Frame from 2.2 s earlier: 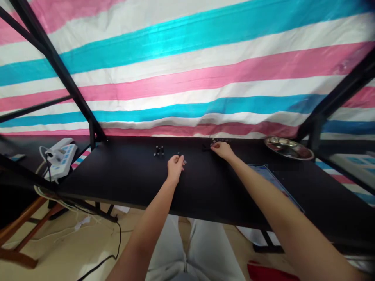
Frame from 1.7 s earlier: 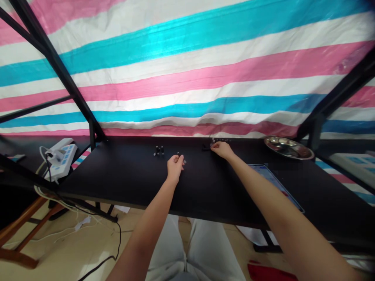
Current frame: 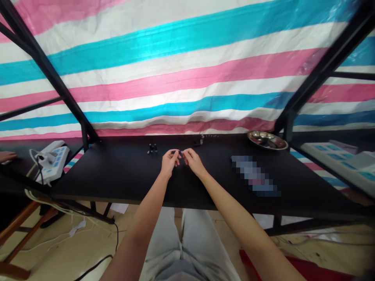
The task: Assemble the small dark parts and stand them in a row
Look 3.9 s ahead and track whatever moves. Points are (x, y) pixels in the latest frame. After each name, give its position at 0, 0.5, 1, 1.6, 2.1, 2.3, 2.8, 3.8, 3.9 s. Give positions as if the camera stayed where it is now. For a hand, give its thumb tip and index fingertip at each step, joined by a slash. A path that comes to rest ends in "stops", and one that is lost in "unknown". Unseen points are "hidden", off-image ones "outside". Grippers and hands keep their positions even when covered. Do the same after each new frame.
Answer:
black sleeve: (177, 152) (177, 153) (175, 153) (165, 151) (169, 150) (171, 150) (180, 152) (195, 143) (195, 144)
small metal bolt: (181, 153) (181, 153) (180, 155) (188, 152) (203, 144) stops
left hand: (179, 151)/(179, 151) (180, 152)/(179, 152) (179, 152)/(176, 155) (170, 150)/(167, 152) (174, 149)/(172, 151) (176, 149)/(174, 151) (184, 153)/(182, 153) (196, 145)/(194, 145) (196, 145)/(194, 145)
right hand: (184, 151)/(184, 155) (183, 153)/(181, 153) (180, 158)/(178, 156) (189, 155)/(187, 153) (203, 147)/(203, 146) (202, 146)/(202, 146) (201, 147)/(202, 146) (205, 148)/(204, 145) (205, 148)/(204, 145)

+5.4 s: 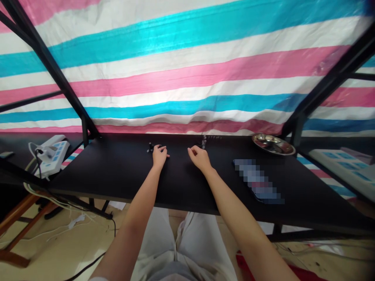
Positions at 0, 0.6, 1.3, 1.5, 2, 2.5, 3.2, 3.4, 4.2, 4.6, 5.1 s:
black sleeve: (163, 151) (178, 150) (176, 148) (175, 148) (176, 149) (187, 151) (196, 147) (195, 147) hidden hidden hidden
small metal bolt: (168, 155) (182, 153) (180, 151) (180, 152) (203, 147) (204, 147) (205, 146) (205, 146) hidden hidden hidden
black sleeve: (151, 147) (151, 147) (151, 147) (151, 147) (151, 147) (151, 147) (151, 147) (151, 147) (151, 147) (151, 147) (159, 147)
left hand: (167, 148)/(162, 144) (179, 151)/(182, 147) (176, 147)/(177, 146) (178, 149)/(177, 146) (180, 150)/(179, 149) (190, 153)/(189, 151) (198, 147)/(197, 147) (198, 148)/(197, 148) (162, 145)/(142, 140) (161, 146)/(144, 140) (162, 143)/(158, 142)
right hand: (189, 150)/(190, 155) (186, 149)/(186, 158) (182, 153)/(180, 150) (184, 155)/(183, 153) (202, 149)/(203, 151) (203, 150)/(204, 150) (204, 150)/(205, 149) (204, 150)/(205, 149) (204, 146)/(204, 148) (194, 148)/(196, 155) (189, 151)/(191, 158)

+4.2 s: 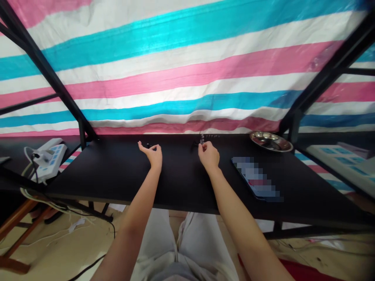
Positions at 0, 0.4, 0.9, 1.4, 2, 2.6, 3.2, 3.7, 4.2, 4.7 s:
black sleeve: (148, 146) (148, 146) (156, 148) (173, 149) (174, 149) (174, 149) (176, 150) (166, 150) (174, 153) (184, 151)
small metal bolt: hidden hidden hidden (179, 152) (178, 151) (177, 153) (180, 153) (188, 150) (202, 149) (202, 150)
left hand: (159, 146)/(139, 142) (158, 147)/(141, 141) (159, 144)/(155, 143) (170, 148)/(171, 148) (171, 148)/(172, 148) (172, 149)/(173, 147) (179, 154)/(180, 150) (170, 147)/(169, 149) (177, 156)/(177, 154) (187, 154)/(185, 152)
right hand: (201, 146)/(202, 148) (191, 148)/(193, 155) (186, 151)/(188, 158) (182, 151)/(181, 158) (179, 153)/(180, 157) (179, 155)/(176, 153) (179, 158)/(177, 158) (188, 155)/(188, 156) (201, 153)/(202, 154) (201, 152)/(203, 153)

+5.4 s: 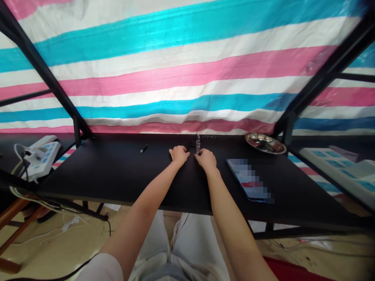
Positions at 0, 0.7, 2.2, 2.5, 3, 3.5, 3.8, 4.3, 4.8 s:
black sleeve: (145, 148) (144, 148) (167, 150) stops
small metal bolt: (142, 151) hidden (171, 153) stops
left hand: (189, 152)/(187, 152) (144, 151)/(140, 147) (168, 150)/(170, 155) (168, 150)/(168, 151) (165, 148)/(166, 150) (163, 147)/(164, 148) (163, 147)/(164, 148) (163, 145)/(164, 148) (166, 148)/(166, 151)
right hand: (196, 155)/(198, 154) (188, 153)/(192, 158) (173, 156)/(168, 150) stops

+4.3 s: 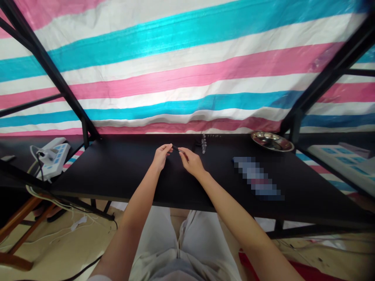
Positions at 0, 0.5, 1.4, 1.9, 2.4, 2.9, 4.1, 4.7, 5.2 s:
black sleeve: (175, 147) (176, 148) (168, 150) (192, 152) (195, 151) (194, 152) (194, 147) stops
small metal bolt: (179, 151) (179, 151) (182, 153) (202, 153) (203, 152) (204, 153) (199, 151) hidden hidden
left hand: (171, 144)/(172, 147) (174, 146)/(174, 150) (171, 145)/(168, 149) (194, 156)/(192, 155) (196, 153)/(195, 153) (194, 156)/(192, 152) (191, 148)/(191, 146) (192, 149)/(194, 141) (193, 149)/(193, 143)
right hand: (181, 154)/(177, 149) (182, 154)/(178, 148) (185, 159)/(185, 160) (200, 154)/(201, 156) (202, 154)/(203, 155) (202, 156)/(204, 155) (199, 153)/(198, 153) (196, 154)/(196, 153) (195, 151)/(194, 150)

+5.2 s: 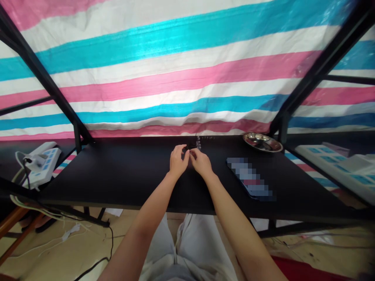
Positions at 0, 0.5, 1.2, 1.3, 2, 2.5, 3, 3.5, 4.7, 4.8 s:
black sleeve: (186, 150) (184, 148) (185, 149) (185, 149) (186, 150) (185, 149) (184, 149) (179, 151) (139, 150) (139, 149)
left hand: (188, 152)/(187, 146) (182, 150)/(183, 147) (183, 151)/(184, 148) (183, 151)/(184, 148) (184, 151)/(185, 149) (184, 151)/(186, 150) (184, 151)/(184, 148) (182, 152)/(180, 154) (142, 154)/(140, 154) (142, 155)/(140, 154)
right hand: (190, 154)/(189, 153) (189, 153)/(188, 151) (189, 153)/(188, 150) (189, 154)/(187, 149) (189, 154)/(187, 150) (188, 154)/(187, 150) (188, 154)/(187, 151) (185, 159)/(184, 147) (200, 150)/(197, 148) (203, 149)/(201, 146)

